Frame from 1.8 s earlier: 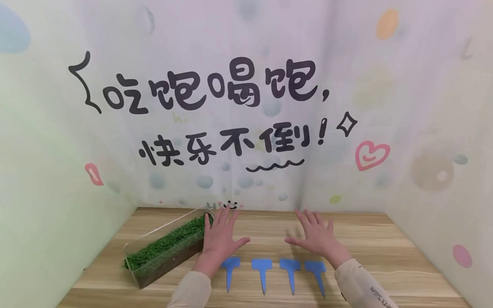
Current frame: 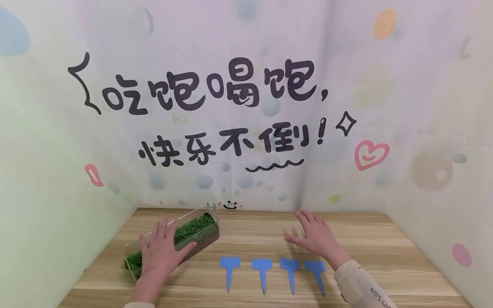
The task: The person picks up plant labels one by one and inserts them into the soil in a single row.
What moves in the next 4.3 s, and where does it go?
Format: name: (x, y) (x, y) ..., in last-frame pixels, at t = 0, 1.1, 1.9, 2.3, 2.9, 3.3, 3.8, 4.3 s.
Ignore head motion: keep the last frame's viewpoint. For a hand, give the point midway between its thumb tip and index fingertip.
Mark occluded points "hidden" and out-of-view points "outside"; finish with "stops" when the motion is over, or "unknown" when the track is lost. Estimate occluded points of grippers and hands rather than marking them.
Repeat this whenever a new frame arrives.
clear planter box with grass and soil: (171, 249) (171, 249) (178, 247) (186, 245) (198, 242) (209, 241) (224, 240) (242, 238)
left hand: (185, 231) (154, 239) (158, 242) (164, 240) (176, 237) (186, 237) (202, 235) (219, 232)
right hand: (289, 223) (289, 224) (288, 224) (287, 225) (285, 225) (283, 225) (280, 226) (277, 228)

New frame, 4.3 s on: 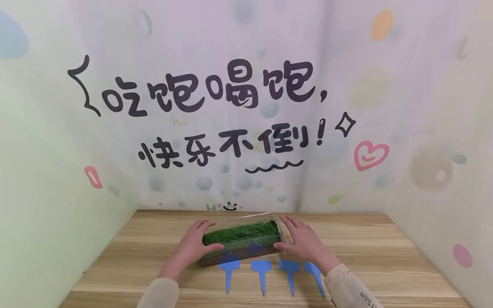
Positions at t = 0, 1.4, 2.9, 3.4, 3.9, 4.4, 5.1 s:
clear planter box with grass and soil: (241, 240) (257, 241) stops
left hand: (219, 234) (233, 228) (218, 224) stops
right hand: (276, 229) (285, 229) (284, 230) (276, 231) (267, 234) (255, 242) (244, 249)

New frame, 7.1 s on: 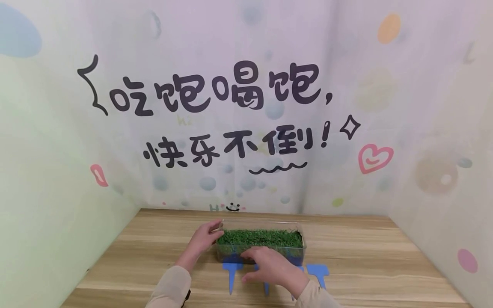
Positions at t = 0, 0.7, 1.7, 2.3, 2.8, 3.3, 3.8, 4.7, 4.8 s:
right hand: (240, 268) (241, 263) (233, 278) (235, 274) (236, 272) (236, 274) (235, 277) (238, 273) (238, 271)

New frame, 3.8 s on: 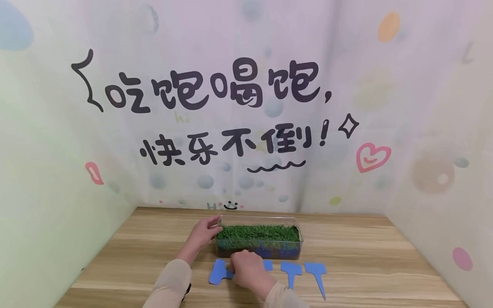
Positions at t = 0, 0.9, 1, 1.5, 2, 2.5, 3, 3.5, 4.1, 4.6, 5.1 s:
blue T-shaped plant label: (222, 273) (229, 263) (230, 260) (234, 246) (238, 233) (238, 222) (237, 213) (235, 207) (233, 208) (230, 213) (228, 218)
right hand: (233, 276) (236, 272) (236, 270) (236, 257) (238, 243) (237, 231) (237, 220) (233, 214) (231, 212) (229, 216) (228, 220)

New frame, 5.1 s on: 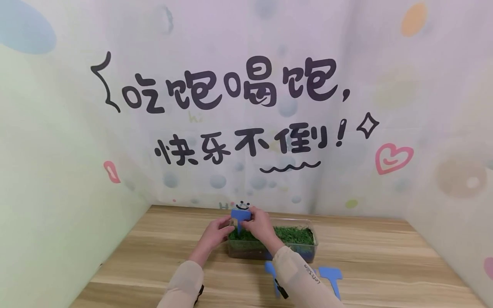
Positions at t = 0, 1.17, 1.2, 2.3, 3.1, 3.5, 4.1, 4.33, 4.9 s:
right hand: (241, 220) (240, 228) (240, 228) (247, 224) (257, 229) (259, 231) (261, 234) stops

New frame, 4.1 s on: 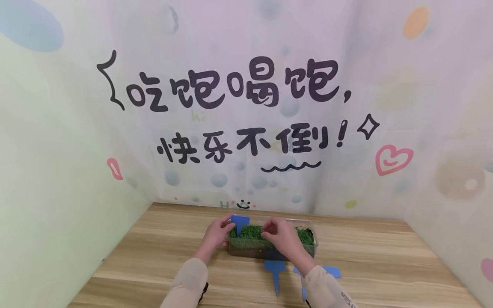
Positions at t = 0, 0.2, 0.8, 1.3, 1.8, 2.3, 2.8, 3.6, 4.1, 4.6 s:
right hand: (262, 232) (263, 233) (265, 233) (268, 236) (269, 242) (270, 247) (271, 251) (271, 257) (272, 259) (271, 261)

